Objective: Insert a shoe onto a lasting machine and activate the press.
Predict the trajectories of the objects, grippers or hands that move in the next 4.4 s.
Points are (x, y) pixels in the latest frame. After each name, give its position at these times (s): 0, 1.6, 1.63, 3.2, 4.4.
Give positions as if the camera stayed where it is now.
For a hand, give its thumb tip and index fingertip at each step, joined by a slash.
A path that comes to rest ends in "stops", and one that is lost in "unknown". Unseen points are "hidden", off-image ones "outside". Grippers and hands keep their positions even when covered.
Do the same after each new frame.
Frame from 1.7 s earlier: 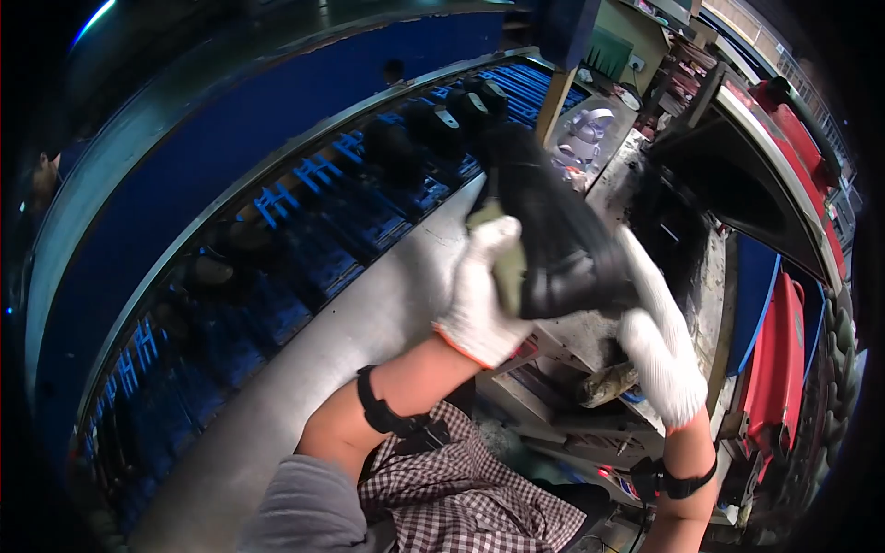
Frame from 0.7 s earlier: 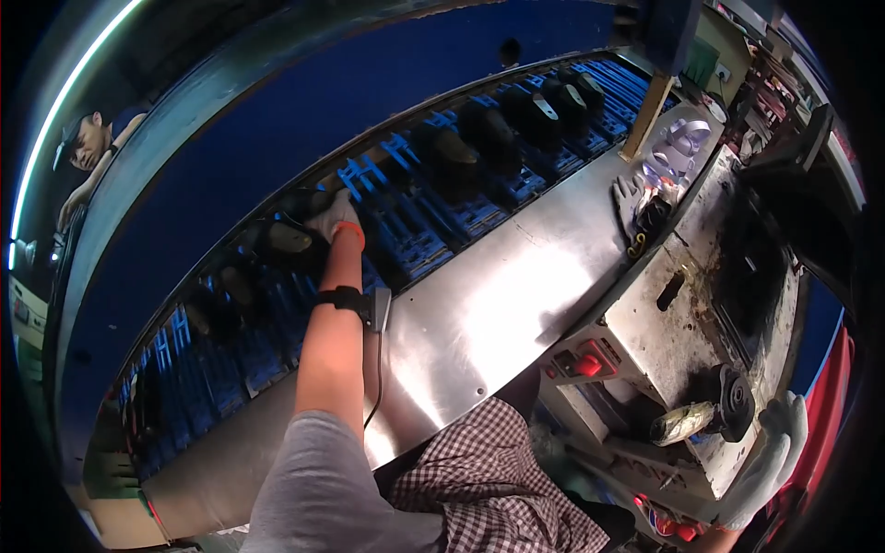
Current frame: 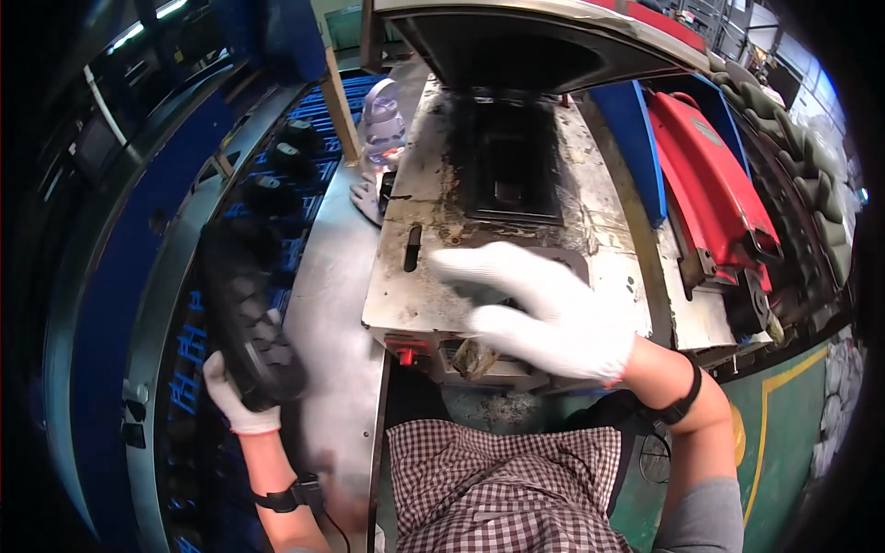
red press lid with black handle: (539, 35) (523, 125) (522, 135) (508, 146) (508, 146)
red press lid with black handle: (708, 187) (708, 187) (708, 187) (740, 190) (761, 117)
left hand: (217, 356)/(242, 305) (610, 67)/(563, 73) (608, 89)/(560, 95) (714, 295)/(747, 264) (723, 343)/(701, 296)
right hand: (479, 332)/(447, 258) (551, 365)/(542, 361) (538, 373)/(523, 366) (753, 339)/(759, 316) (737, 338)/(704, 278)

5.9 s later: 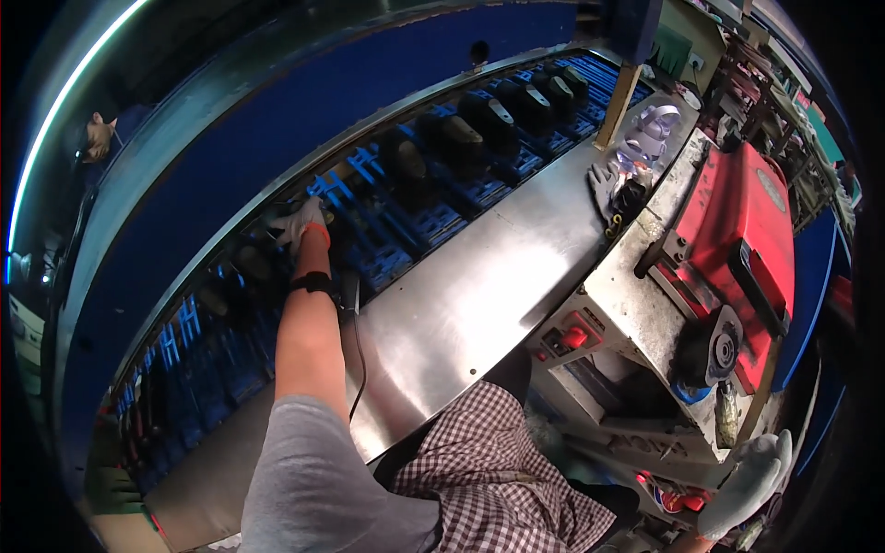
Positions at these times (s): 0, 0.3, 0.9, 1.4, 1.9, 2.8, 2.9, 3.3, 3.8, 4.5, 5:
black shoe on green last: (281, 232) (309, 237) (771, 419) (811, 401) (807, 395) hidden hidden hidden hidden hidden hidden
left hand: (317, 201)/(268, 228) (281, 246)/(294, 226) (743, 461)/(759, 313) unknown
right hand: (775, 459)/(785, 431) (778, 458)/(783, 429) (754, 496)/(780, 404) (813, 401)/(824, 388) (797, 409)/(808, 393) (723, 533)/(737, 526) (724, 535)/(734, 530) unknown

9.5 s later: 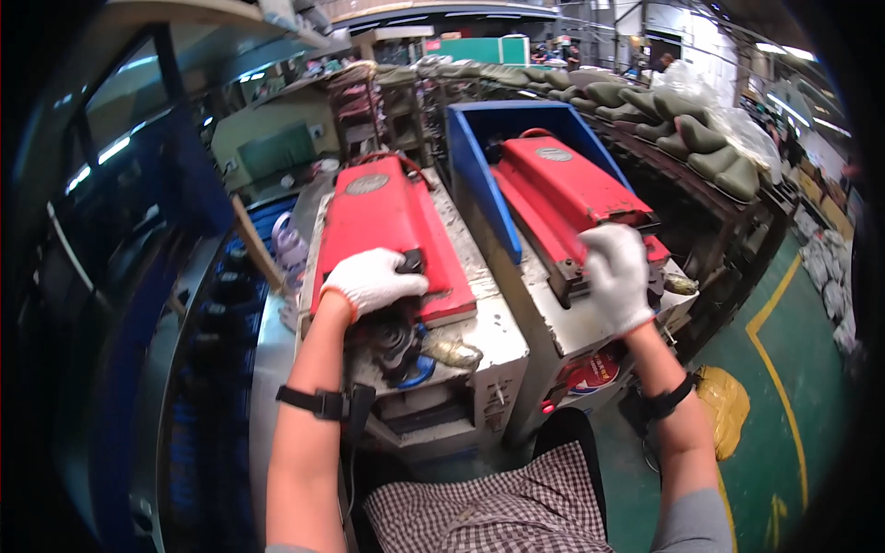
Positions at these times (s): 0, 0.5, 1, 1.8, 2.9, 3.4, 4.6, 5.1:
black shoe on green last: hidden hidden hidden (379, 265) (286, 354) (182, 413) (193, 354) hidden
black shoe on green last: hidden hidden hidden hidden (182, 509) (182, 509) (215, 429) (355, 266)
red press lid with black handle: (384, 228) (384, 228) (384, 228) (373, 181) (341, 146) stops
metal cam latch with taped handle: (418, 346) (401, 344) (393, 344) (375, 380) stops
left hand: (425, 287)/(404, 287) (429, 285)/(403, 279) (416, 285)/(393, 284) (340, 156)/(352, 120) (253, 374)/(282, 341) (205, 408)/(193, 418) (194, 452)/(209, 417) (282, 310)/(254, 262)
right hand: (587, 263)/(579, 242) (431, 378)/(418, 343) (364, 394)/(366, 361) (409, 283)/(402, 272) (300, 348)/(293, 330) (453, 253)/(446, 228) (293, 378)/(287, 343) (365, 238)/(377, 231)

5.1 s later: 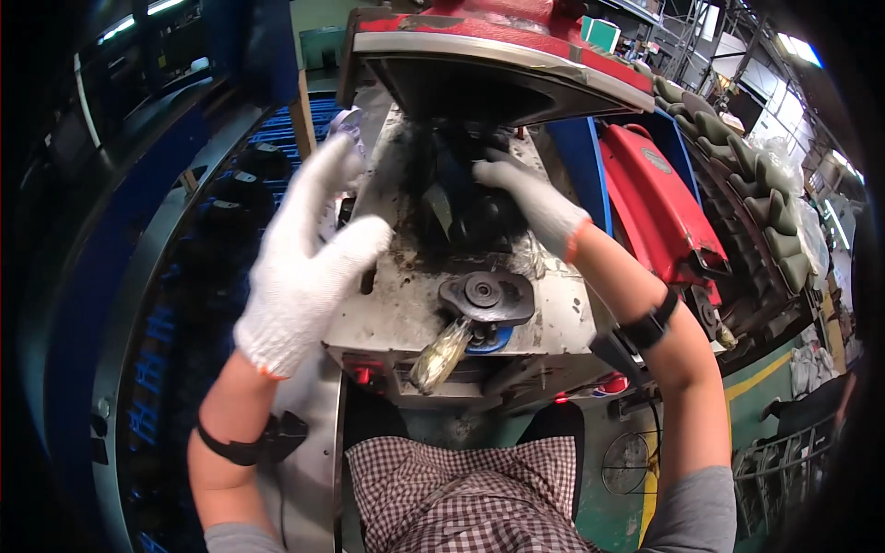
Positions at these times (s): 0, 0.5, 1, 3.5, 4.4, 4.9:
black shoe on green last: (463, 194) (467, 172) hidden hidden hidden hidden
red press lid with black handle: (498, 58) (517, 54) (502, 159) (507, 173) stops
left hand: (378, 224)/(341, 145) outside (534, 126)/(511, 122) unknown
right hand: (479, 165)/(478, 160) (430, 186)/(462, 159) (451, 395)/(435, 381) (703, 291)/(693, 297) stops

